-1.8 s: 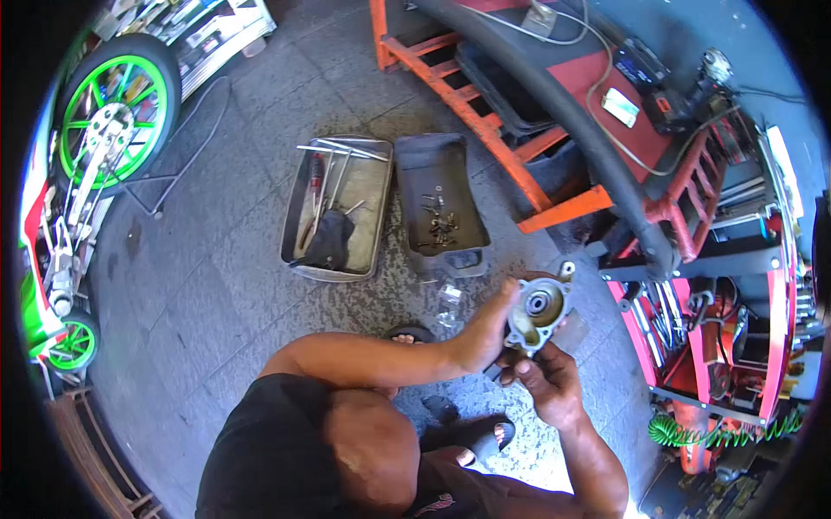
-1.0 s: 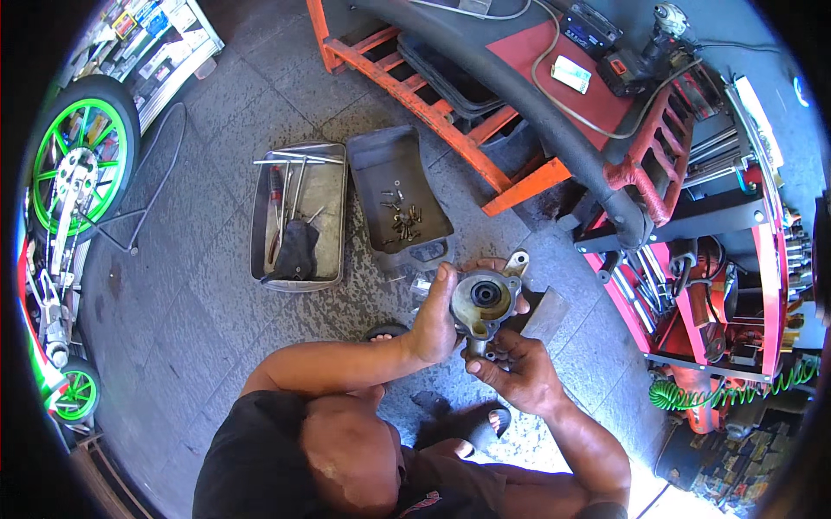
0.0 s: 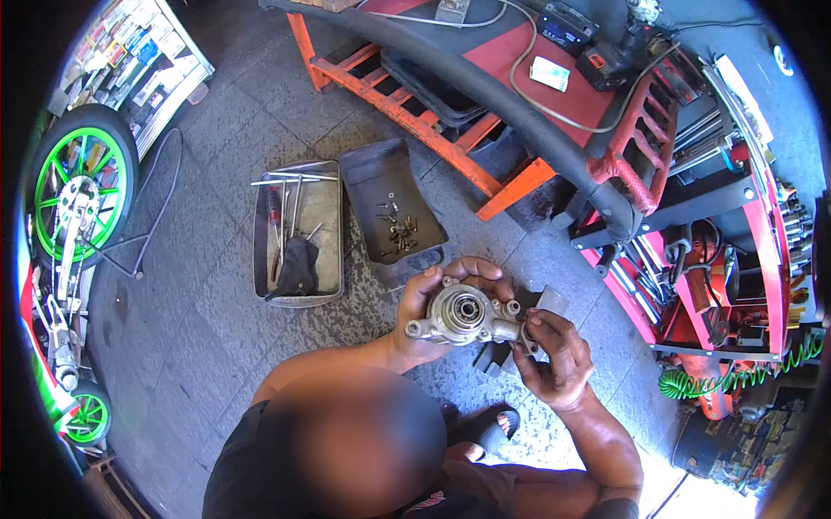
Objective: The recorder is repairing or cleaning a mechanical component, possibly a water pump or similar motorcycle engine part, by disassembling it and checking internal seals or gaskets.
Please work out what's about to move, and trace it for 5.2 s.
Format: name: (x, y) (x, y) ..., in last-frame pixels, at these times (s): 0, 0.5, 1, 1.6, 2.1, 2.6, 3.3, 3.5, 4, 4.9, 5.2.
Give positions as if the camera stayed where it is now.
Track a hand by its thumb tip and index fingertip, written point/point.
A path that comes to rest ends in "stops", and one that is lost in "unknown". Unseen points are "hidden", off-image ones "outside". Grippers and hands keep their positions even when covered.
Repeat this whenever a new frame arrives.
silver water pump housing: (465, 315) (463, 321) (475, 317) (454, 358) (380, 363) (362, 297) hidden hidden hidden hidden hidden
left hand: (429, 264)/(496, 270) (430, 269)/(494, 280) (457, 275)/(491, 273) (461, 344)/(472, 365) (394, 351)/(404, 360) (350, 281)/(372, 294) unknown
right hand: (517, 340)/(534, 321) (511, 344)/(529, 328) (516, 338)/(536, 315) (492, 340)/(494, 323) (397, 238)/(394, 229) (417, 204)/(423, 173) unknown

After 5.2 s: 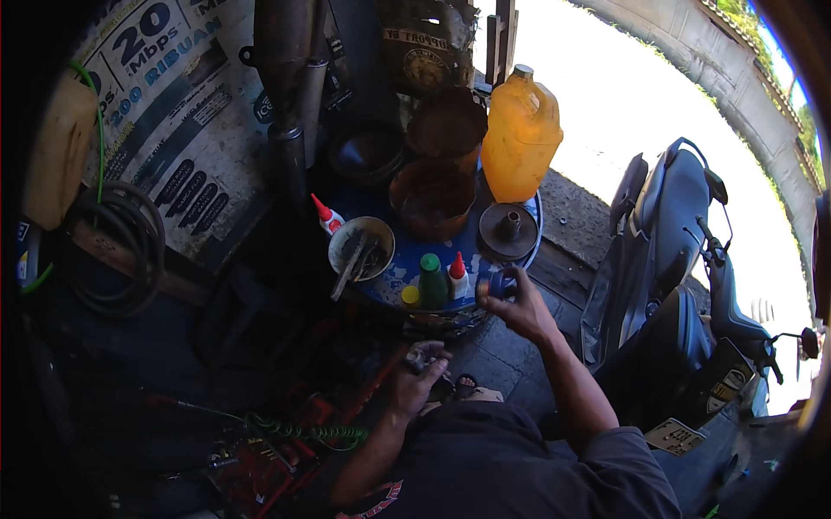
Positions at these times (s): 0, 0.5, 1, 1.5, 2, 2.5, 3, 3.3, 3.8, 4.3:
silver water pump housing: (426, 367) (455, 365) (449, 373) (432, 357) (420, 379) (411, 368) (423, 373) (424, 371) (433, 381) (452, 381)
small dark blue grease jar: (500, 287) (483, 351) (476, 358) (463, 355) (438, 357) (448, 369) (451, 356) (455, 356) (460, 375) (474, 362)
round blue jar lid: (506, 282) (496, 347) (489, 355) (479, 353) (487, 374) (486, 397) (507, 375) (507, 365) (477, 373) (488, 357)
left hand: (444, 362)/(441, 345) (485, 380)/(474, 341) (484, 390)/(468, 340) (460, 367)/(464, 348) (411, 362)/(444, 343) (427, 380)/(442, 340) (426, 366)/(444, 333) (437, 366)/(448, 333) (474, 404)/(452, 343) (482, 389)/(459, 340)
right hand: (483, 301)/(504, 268) (492, 359)/(491, 348) (488, 361)/(484, 356) (481, 376)/(481, 327) (507, 404)/(479, 338) (499, 422)/(457, 362) (531, 370)/(475, 337) (526, 383)/(489, 322) (486, 397)/(484, 315) (491, 358)/(496, 319)

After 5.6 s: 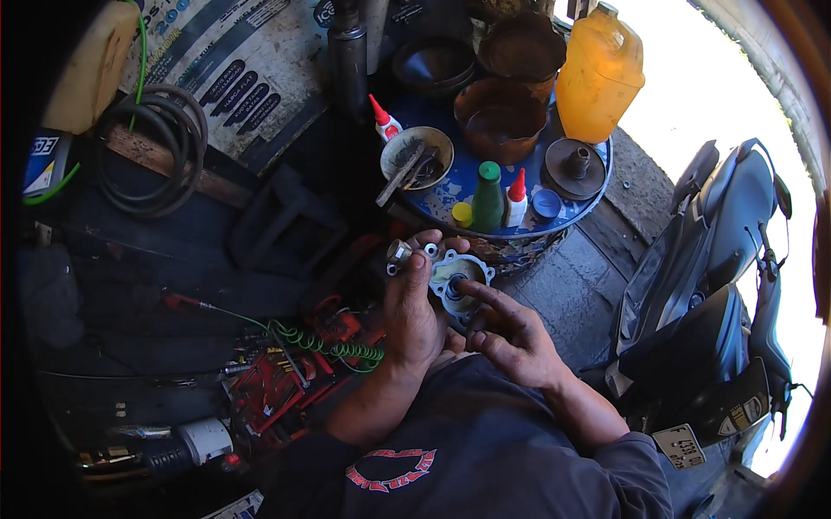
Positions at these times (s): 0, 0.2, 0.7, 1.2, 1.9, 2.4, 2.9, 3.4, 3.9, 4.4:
silver water pump housing: (452, 280) (449, 282) (448, 281) (457, 274) (461, 272) (457, 268) (485, 307) (487, 297) (469, 285) (462, 309)
pump impeller with shaft: hidden hidden hidden hidden hidden hidden (527, 269) (515, 266) (502, 271) (504, 291)
left hand: (409, 250)/(436, 233) (408, 252)/(434, 235) (403, 251)/(431, 234) (416, 247)/(440, 229) (417, 240)/(444, 223) (410, 235)/(440, 219) (505, 289)/(515, 275) (507, 273)/(514, 259) (500, 291)/(485, 255) (500, 319)/(492, 277)
right hand: (484, 341)/(463, 283) (480, 340)/(459, 288) (488, 333)/(465, 288) (489, 332)/(467, 285) (493, 327)/(471, 281) (495, 320)/(475, 278) (535, 283)/(563, 214) (528, 273)/(567, 220) (537, 303)/(523, 271) (537, 314)/(515, 290)

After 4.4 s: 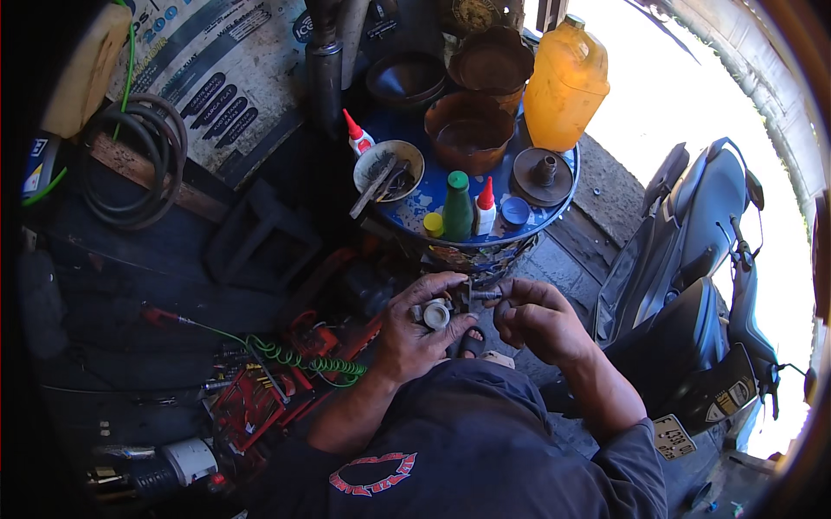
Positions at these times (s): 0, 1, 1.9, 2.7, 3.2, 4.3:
silver water pump housing: (436, 314) (432, 296) (462, 327) (430, 293) (417, 303) (405, 327)
pump impeller with shaft: (475, 295) (470, 283) (486, 279) (475, 307) (461, 309) (440, 331)
left hand: (473, 321)/(463, 282) (472, 304)/(460, 269) (449, 274)/(479, 273) (385, 288)/(407, 247) (396, 324)/(402, 259) (376, 364)/(382, 290)
right hand: (509, 315)/(486, 293) (520, 313)/(485, 273) (481, 307)/(483, 255) (476, 339)/(489, 284) (468, 338)/(474, 286) (442, 356)/(456, 303)

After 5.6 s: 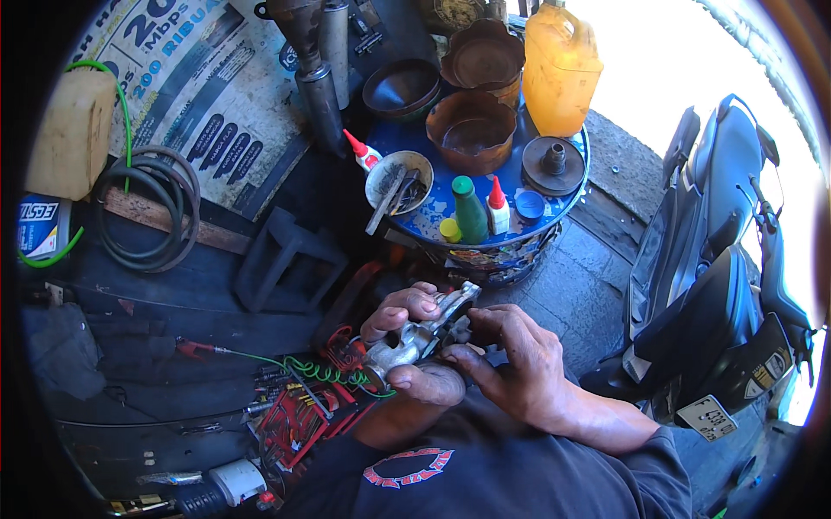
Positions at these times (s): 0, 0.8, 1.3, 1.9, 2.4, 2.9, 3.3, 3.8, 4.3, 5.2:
silver water pump housing: (418, 335) (419, 338) (428, 345) (441, 307) (423, 316) (432, 315) (448, 310) (456, 297) (442, 298) (430, 316)
left hand: (390, 385)/(391, 307) (390, 388)/(392, 311) (406, 406)/(405, 326) (357, 324)/(408, 264) (328, 297)/(405, 267) (346, 278)/(422, 284) (363, 271)/(448, 288) (374, 251)/(453, 276) (363, 253)/(430, 270) (396, 319)/(405, 298)
right hand: (454, 361)/(472, 312) (445, 354)/(465, 325) (453, 347)/(471, 333) (464, 340)/(488, 286) (468, 357)/(467, 334) (490, 327)/(489, 305) (496, 319)/(494, 301) (500, 309)/(498, 292) (486, 329)/(486, 276) (452, 350)/(456, 303)

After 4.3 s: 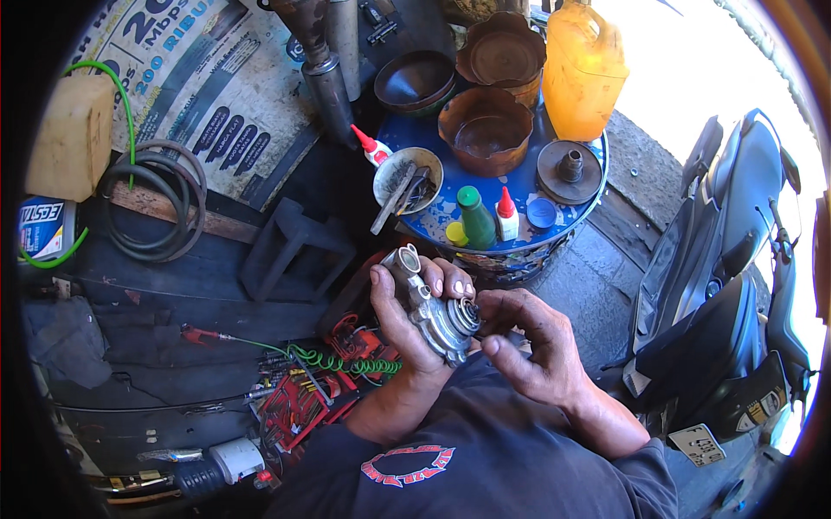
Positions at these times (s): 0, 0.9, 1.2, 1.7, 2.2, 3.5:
silver water pump housing: (439, 318) (428, 329) (352, 407) (308, 516) outside (337, 492)
left hand: (362, 267)/(430, 288) (393, 332)/(404, 309) (315, 423)/(326, 391) outside/(290, 498) outside (331, 491)/(333, 486)
right hand: (481, 353)/(486, 299) (447, 363)/(457, 315) (389, 417)/(368, 383) (334, 510)/(308, 509) outside (373, 458)/(376, 438)

